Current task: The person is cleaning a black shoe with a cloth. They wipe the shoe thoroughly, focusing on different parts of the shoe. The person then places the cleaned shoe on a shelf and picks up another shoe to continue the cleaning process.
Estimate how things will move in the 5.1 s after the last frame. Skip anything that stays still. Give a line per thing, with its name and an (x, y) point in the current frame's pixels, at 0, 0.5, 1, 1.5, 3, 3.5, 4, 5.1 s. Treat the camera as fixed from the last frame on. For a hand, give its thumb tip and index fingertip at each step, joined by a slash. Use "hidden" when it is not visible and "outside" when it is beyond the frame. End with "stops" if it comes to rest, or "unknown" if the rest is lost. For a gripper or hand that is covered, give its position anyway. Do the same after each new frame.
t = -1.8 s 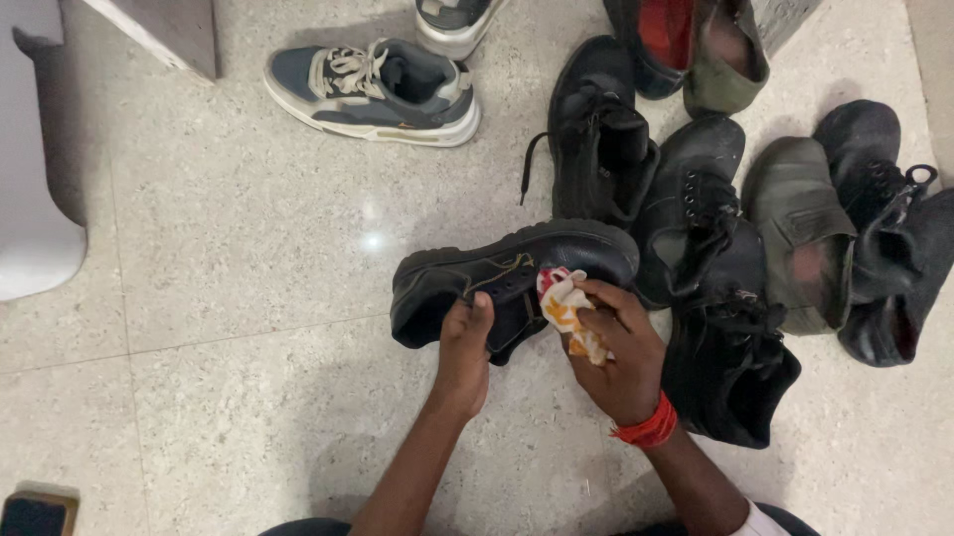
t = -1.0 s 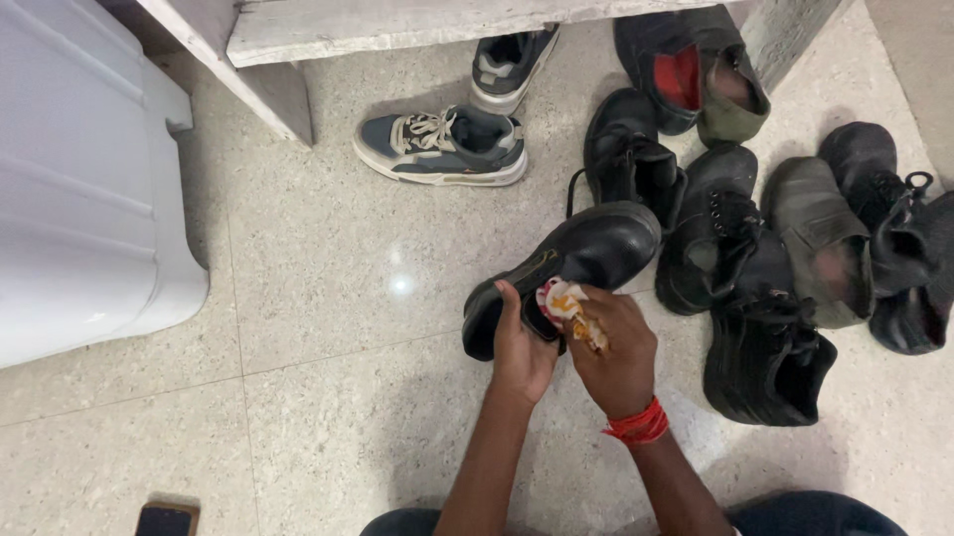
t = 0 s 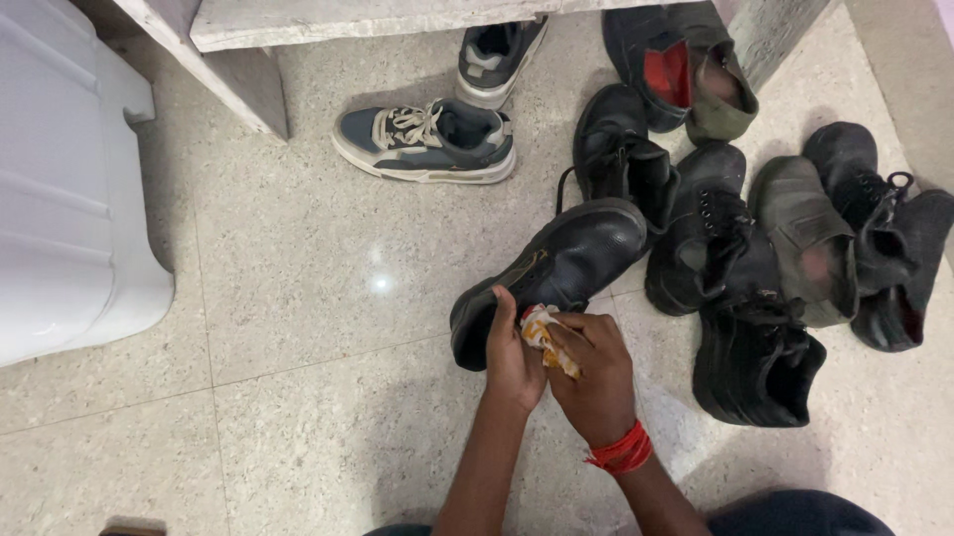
black leather shoe without laces: (549, 275) (551, 272) (556, 276) (543, 286) (524, 287) (523, 288) (515, 292) (508, 303)
white, red and orange cloth: (547, 337) (551, 331) (545, 330) (641, 268) (638, 253) (636, 263) (573, 268) (547, 291)
left hand: (493, 285)/(541, 280) (498, 284)/(544, 274) (501, 281)/(550, 281) (550, 316)/(545, 283) (544, 309)/(527, 285) (510, 286)/(519, 271) (493, 278)/(523, 268) (478, 275)/(516, 271)
right hand: (552, 357)/(549, 324) (554, 349)/(553, 315) (546, 345)/(545, 313) (642, 271)/(653, 252) (633, 263)/(646, 247) (631, 273)/(644, 259) (587, 284)/(577, 266) (545, 318)/(542, 302)

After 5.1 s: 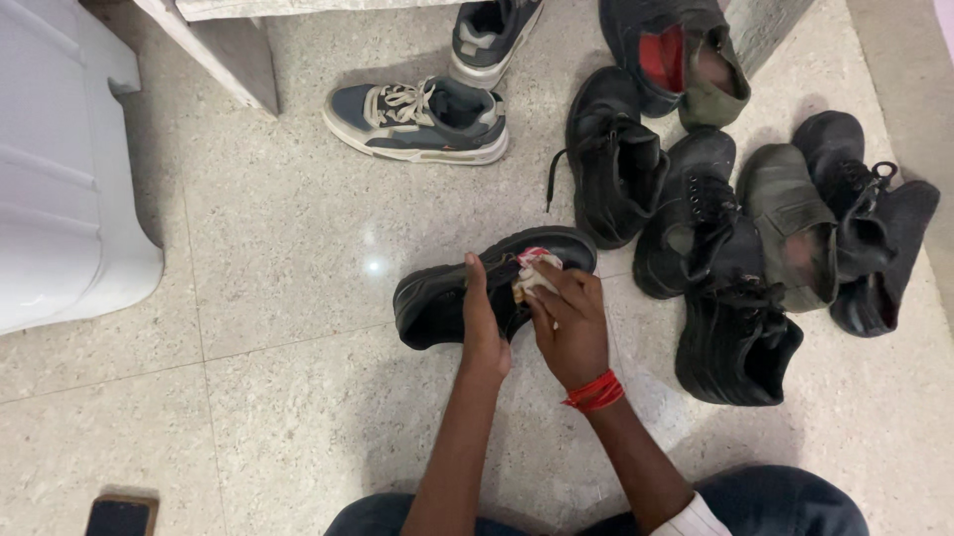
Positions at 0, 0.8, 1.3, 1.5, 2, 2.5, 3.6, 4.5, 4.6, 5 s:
white, red and orange cloth: (535, 274) (534, 268) (552, 264) (542, 262) (574, 254) (564, 260) (551, 260) (553, 257) (565, 250) (555, 258)
left hand: (466, 257)/(505, 254) (530, 295)/(506, 286) (501, 299)/(488, 290) (503, 299)/(490, 297) (534, 318)/(491, 321) (513, 319)/(504, 296) (522, 305)/(509, 282) (523, 303)/(509, 279) (521, 307)/(507, 282) (527, 304)/(503, 296)
right hand: (533, 301)/(531, 285) (540, 292)/(534, 275) (557, 283)/(555, 269) (546, 280)/(545, 264) (577, 271)/(579, 256) (567, 288)/(570, 273) (561, 294)/(556, 271) (578, 290)/(563, 265) (589, 280)/(577, 256) (582, 290)/(568, 266)

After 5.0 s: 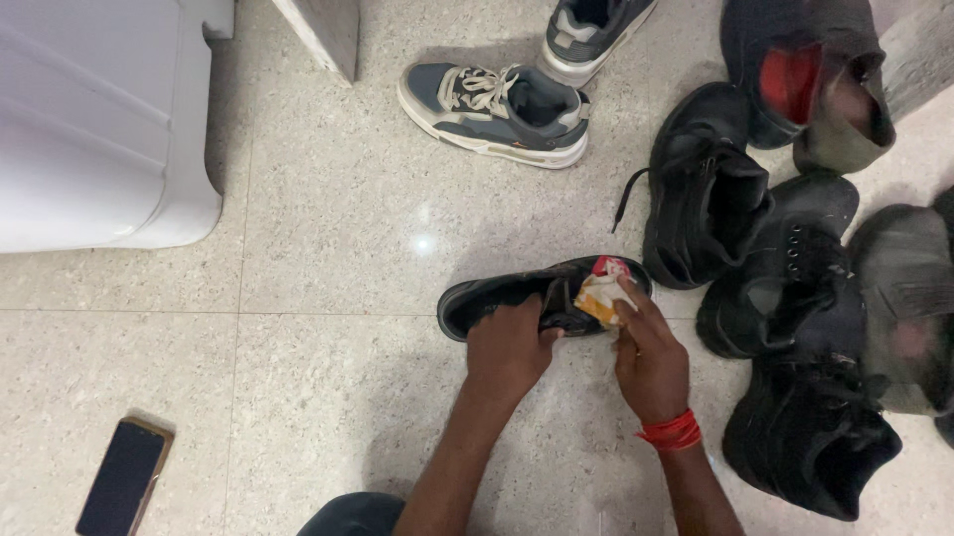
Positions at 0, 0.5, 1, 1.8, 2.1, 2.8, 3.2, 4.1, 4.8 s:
black leather shoe without laces: (540, 296) (544, 300) (549, 302) (556, 314) (556, 305) (566, 312) (562, 302) (556, 303) (577, 309)
white, red and orange cloth: (604, 290) (622, 293) (587, 303) (638, 294) (660, 292) (630, 317) (620, 312) (662, 303) (704, 315)
left hand: (561, 333)/(537, 317) (557, 339)/(528, 323) (569, 357)/(549, 315) (568, 358)/(541, 331) (566, 330)/(532, 307) (573, 329)/(542, 303) (565, 308)/(532, 267) (583, 352)/(593, 272) (592, 361)/(624, 304)
right hand: (626, 332)/(616, 302) (647, 330)/(639, 302) (601, 341)/(588, 316) (667, 325)/(654, 301) (681, 329)/(683, 302) (640, 352)/(641, 331) (628, 356)/(623, 330) (674, 336)/(671, 308) (701, 337)/(707, 316)

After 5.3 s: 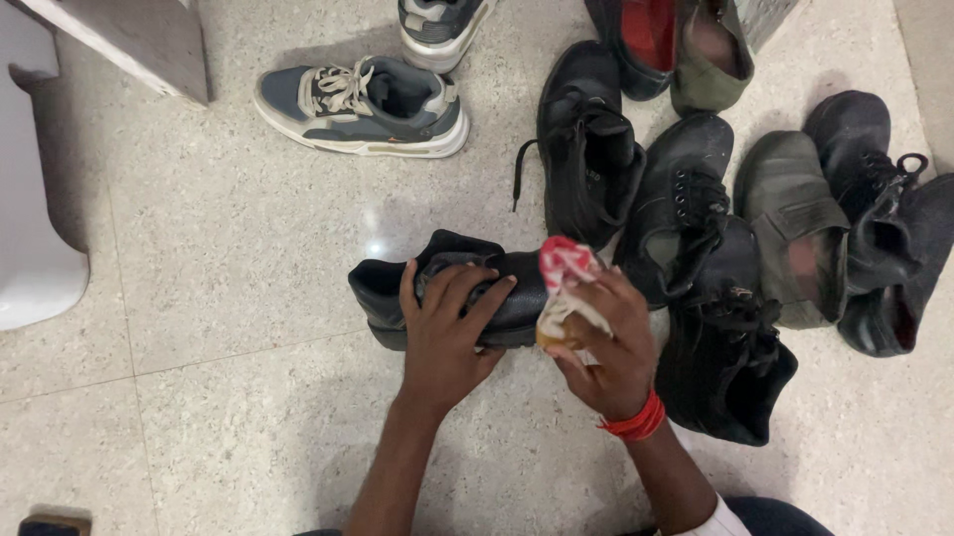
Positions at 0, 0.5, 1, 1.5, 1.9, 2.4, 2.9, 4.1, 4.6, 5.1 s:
black leather shoe without laces: (470, 296) (481, 303) (460, 302) (449, 300) (437, 293) (457, 297) (443, 309) (457, 298) (442, 269) (445, 261)
white, red and orange cloth: (566, 290) (596, 277) (549, 293) (512, 298) (503, 292) (537, 291) (527, 294) (498, 259) (419, 292) (405, 297)
left hand: (501, 341)/(512, 284) (508, 351)/(526, 293) (491, 341)/(505, 280) (442, 343)/(408, 241) (422, 347)/(384, 286) (448, 338)/(412, 313) (445, 335)/(401, 293) (432, 278)/(442, 266) (405, 262)/(411, 247) (398, 259)/(412, 251)
right hand: (539, 345)/(558, 326) (609, 281)/(603, 281) (544, 316)/(555, 309) (503, 335)/(512, 320) (493, 326)/(501, 315) (513, 327)/(545, 297) (509, 325)/(539, 282) (508, 277)/(503, 258) (429, 327)/(423, 295) (430, 318)/(407, 305)

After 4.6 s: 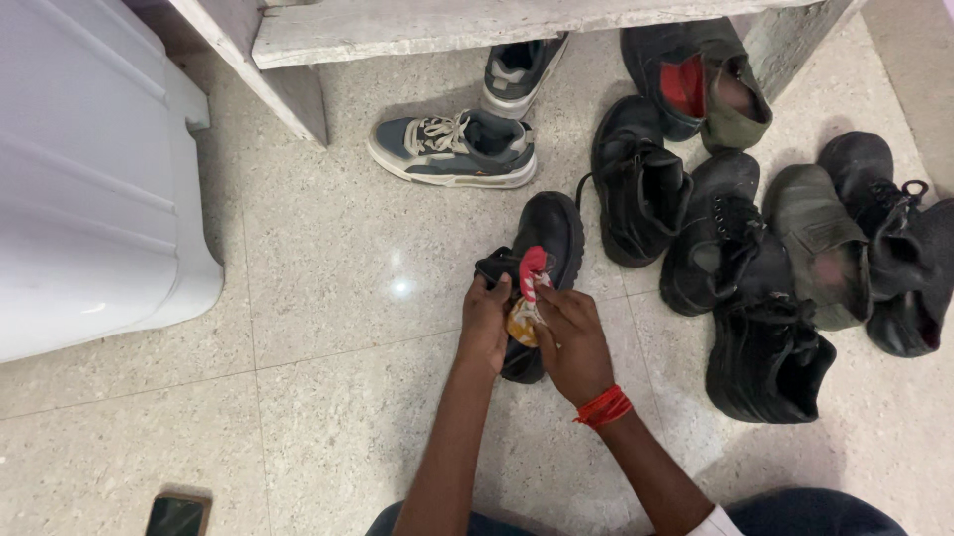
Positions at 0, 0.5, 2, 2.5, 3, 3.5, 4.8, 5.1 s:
white, red and orange cloth: (529, 296) (520, 299) (514, 280) (562, 229) (559, 208) (563, 235) (543, 265) (541, 255)
left hand: (507, 276)/(509, 266) (501, 275)/(510, 269) (501, 272)/(515, 260) (499, 274)/(514, 269) (494, 271)/(506, 269) stops
right hand: (537, 326)/(534, 298) (540, 317)/(523, 305) (526, 300)/(520, 284) (586, 243)/(579, 224) (581, 226)/(566, 200) (584, 254)/(571, 230) (552, 280)/(548, 266) (549, 262)/(546, 242)

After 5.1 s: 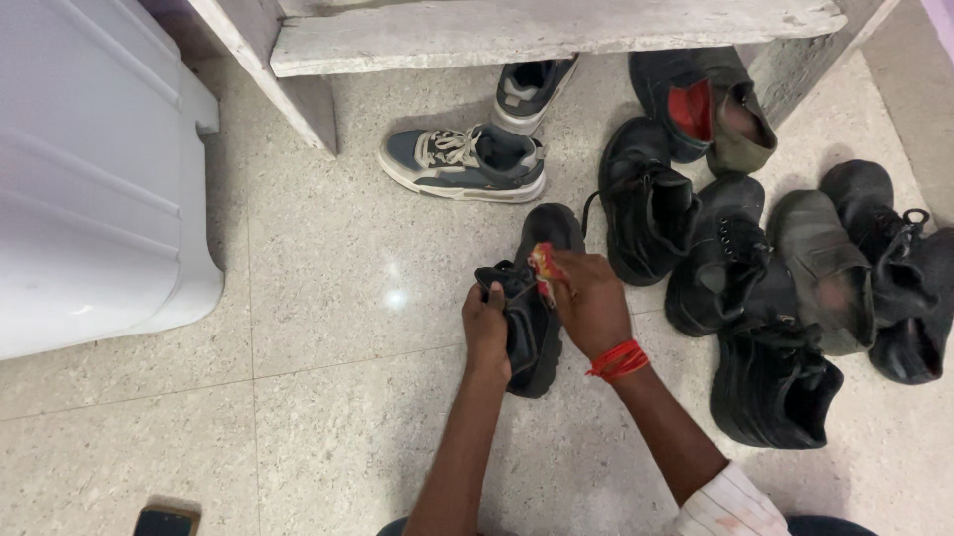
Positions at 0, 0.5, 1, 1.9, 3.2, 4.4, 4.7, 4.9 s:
white, red and orange cloth: (546, 271) (541, 277) (546, 287) (529, 299) (564, 260) (585, 211) (576, 239) (574, 265)
left hand: (496, 279)/(508, 277) (507, 281)/(511, 279) (522, 281)/(533, 292) (506, 281)/(522, 289) (503, 284)/(519, 291) (498, 285)/(518, 284) stops
right hand: (554, 279)/(551, 259) (547, 285)/(541, 267) (557, 292)/(546, 272) (549, 324)/(528, 303) (565, 276)/(570, 258) (589, 220)/(593, 210) (582, 261)/(580, 250) (576, 285)/(576, 275)

